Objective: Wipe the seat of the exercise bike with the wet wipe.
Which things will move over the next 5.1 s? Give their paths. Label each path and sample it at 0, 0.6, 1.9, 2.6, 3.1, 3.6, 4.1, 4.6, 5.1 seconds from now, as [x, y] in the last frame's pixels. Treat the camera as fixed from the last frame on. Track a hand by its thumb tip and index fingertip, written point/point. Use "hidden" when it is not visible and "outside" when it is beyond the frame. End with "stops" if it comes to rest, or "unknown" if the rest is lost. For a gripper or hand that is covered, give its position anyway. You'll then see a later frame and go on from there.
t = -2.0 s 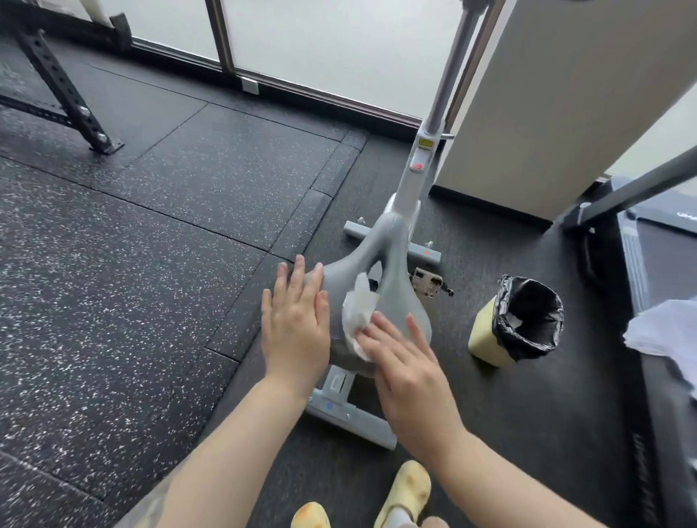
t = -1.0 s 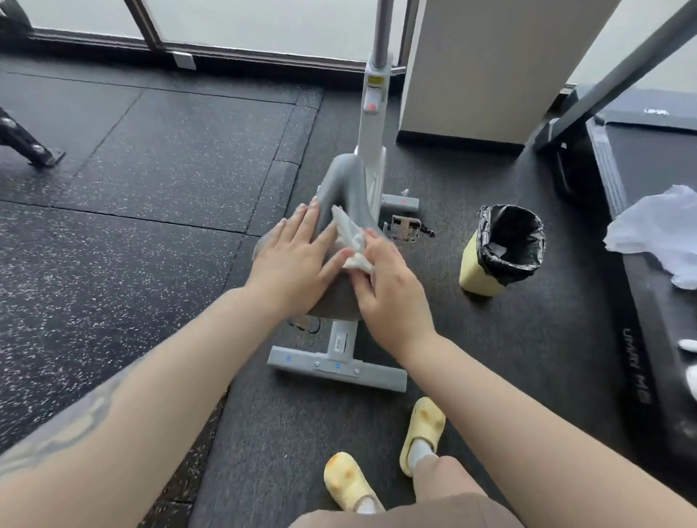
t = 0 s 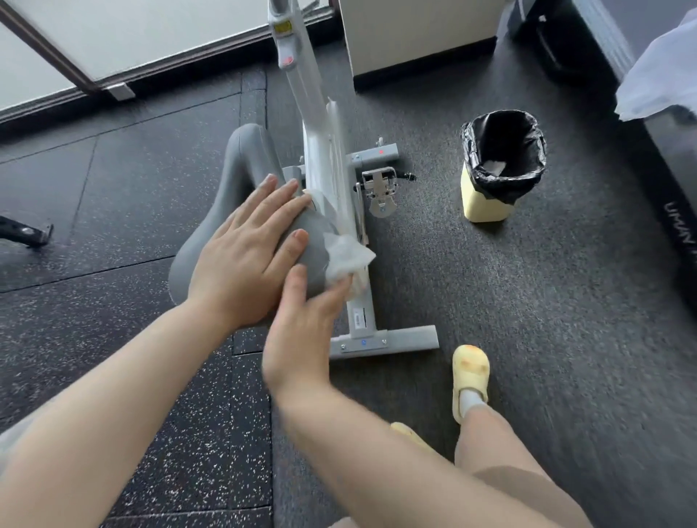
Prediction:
white wet wipe: [346, 259] [293, 190] [344, 238] [348, 227] [351, 218] [324, 193] [351, 242] [341, 182] [314, 202]
left hand: [300, 226]/[308, 189] [298, 229]/[288, 188] [299, 228]/[284, 171] [301, 220]/[282, 166] [284, 217]/[276, 181] [287, 214]/[279, 178] [288, 213]/[280, 178] [294, 208]/[274, 174] [295, 190]/[271, 151]
right hand: [297, 261]/[338, 257] [307, 181]/[290, 202] [339, 246]/[311, 248] [326, 222]/[330, 217] [351, 224]/[333, 229] [321, 216]/[301, 209] [341, 244]/[306, 256] [356, 202]/[347, 210] [307, 226]/[272, 213]

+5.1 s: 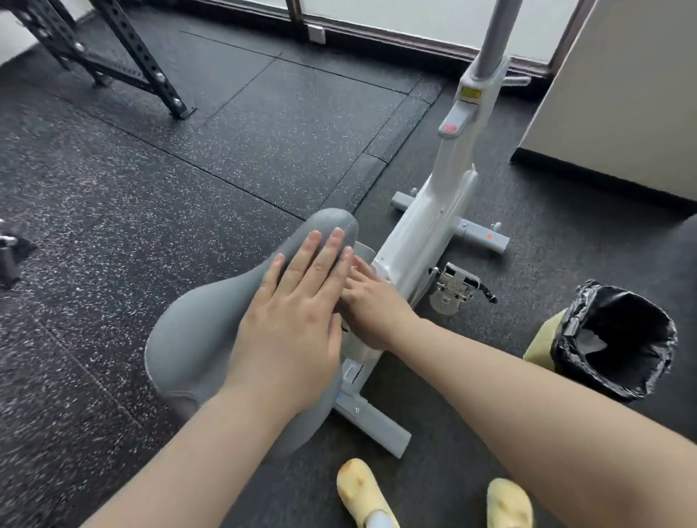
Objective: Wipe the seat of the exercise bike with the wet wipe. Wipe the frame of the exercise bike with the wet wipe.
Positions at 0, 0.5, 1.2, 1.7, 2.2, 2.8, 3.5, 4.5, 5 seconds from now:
white wet wipe: [356, 312] [334, 298] [324, 268] [347, 266] [351, 309] [376, 293] [391, 261] [401, 289] [393, 272]
left hand: [332, 314]/[344, 252] [333, 284]/[299, 229] [333, 313]/[319, 283] [337, 321]/[325, 284] [328, 309]/[328, 281] [343, 278]/[348, 255] [372, 291]/[373, 275] stops
right hand: [342, 311]/[320, 277] [342, 304]/[320, 280] [333, 267]/[332, 267] [366, 272]/[350, 251] [351, 333]/[350, 297] [369, 320]/[379, 285] [400, 282]/[387, 259] [382, 316]/[391, 288] [370, 311]/[382, 281]

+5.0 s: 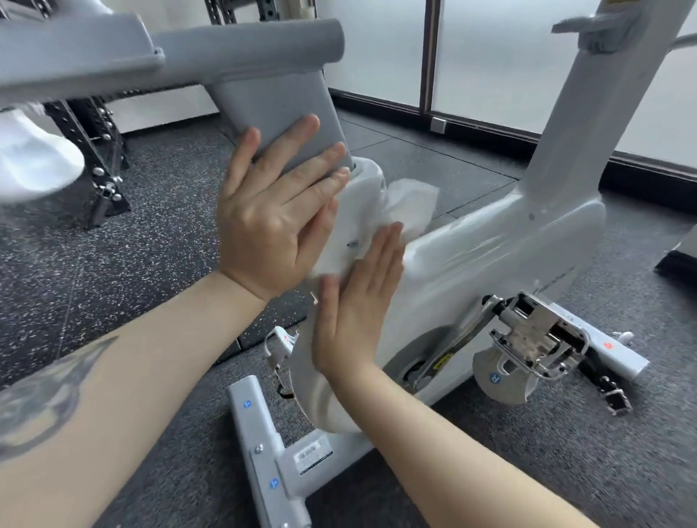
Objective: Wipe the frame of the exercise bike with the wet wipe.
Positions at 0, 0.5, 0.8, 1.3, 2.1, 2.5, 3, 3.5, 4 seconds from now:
white wet wipe: [403, 211] [424, 323] [442, 329] [386, 306] [405, 341] [413, 377] [398, 418] stops
left hand: [329, 182]/[345, 161] [330, 183]/[343, 161] [329, 182]/[343, 161] [368, 263]/[395, 220] [373, 269]/[411, 239] [403, 319]/[429, 284] [408, 336]/[429, 290] [403, 335]/[434, 306] [402, 335]/[432, 306]
right hand: [335, 268]/[381, 232] [374, 325]/[421, 324] [397, 316]/[437, 325] [343, 349]/[389, 316] [340, 359]/[393, 343] [357, 391]/[395, 376] [373, 400]/[395, 403] [369, 404]/[343, 418] [380, 416]/[377, 430]

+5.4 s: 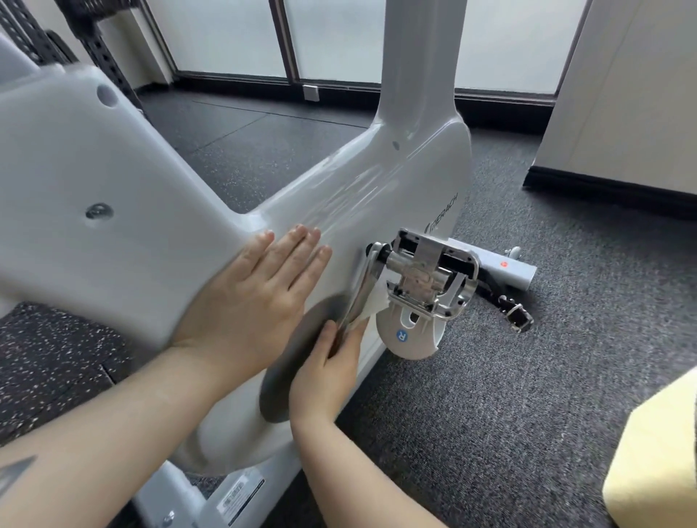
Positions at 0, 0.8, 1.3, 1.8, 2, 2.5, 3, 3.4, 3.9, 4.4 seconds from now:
white wet wipe: [374, 302] [399, 374] [653, 333] [632, 235] [632, 217] [390, 289] [399, 278] [388, 288] [402, 263] [428, 266]
metal bike pedal with toe cage and strap: [429, 279] [429, 279] [442, 280] [439, 270] [434, 271] [438, 257] [438, 254] [435, 254] [429, 265] [430, 266]
left hand: [302, 280]/[314, 236] [351, 254]/[378, 207] [399, 259]/[418, 246] [413, 287]/[403, 284] [403, 275]/[396, 188] [373, 242]/[401, 241] [385, 237]/[404, 247] [378, 250]/[396, 241] [378, 250]/[395, 205] [388, 258]/[400, 224]
right hand: [332, 321]/[365, 301] [405, 369]/[390, 377] [662, 344]/[655, 335] [632, 247]/[618, 242] [641, 233]/[630, 215] [444, 311]/[412, 280] [437, 325]/[421, 273] [443, 314]/[411, 278] [435, 285]/[425, 255] [455, 280]/[447, 273]

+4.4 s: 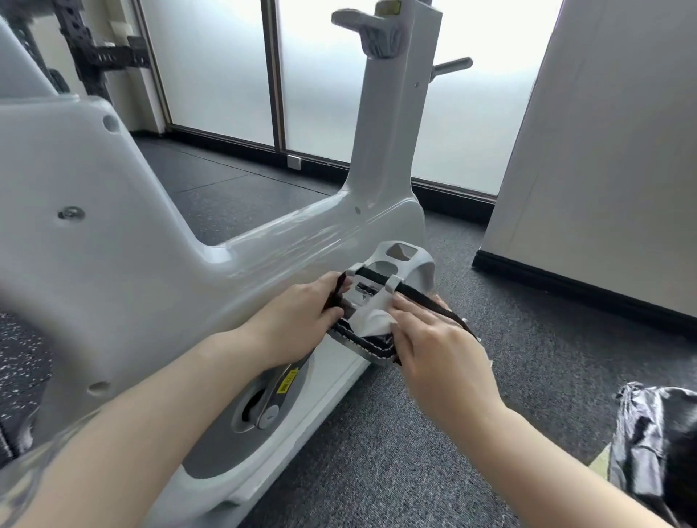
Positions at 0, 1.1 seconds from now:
white wet wipe: [374, 315] [357, 436]
left hand: [338, 304]/[353, 275] [353, 326]/[357, 262]
right hand: [396, 329]/[390, 323] [366, 415]/[345, 436]

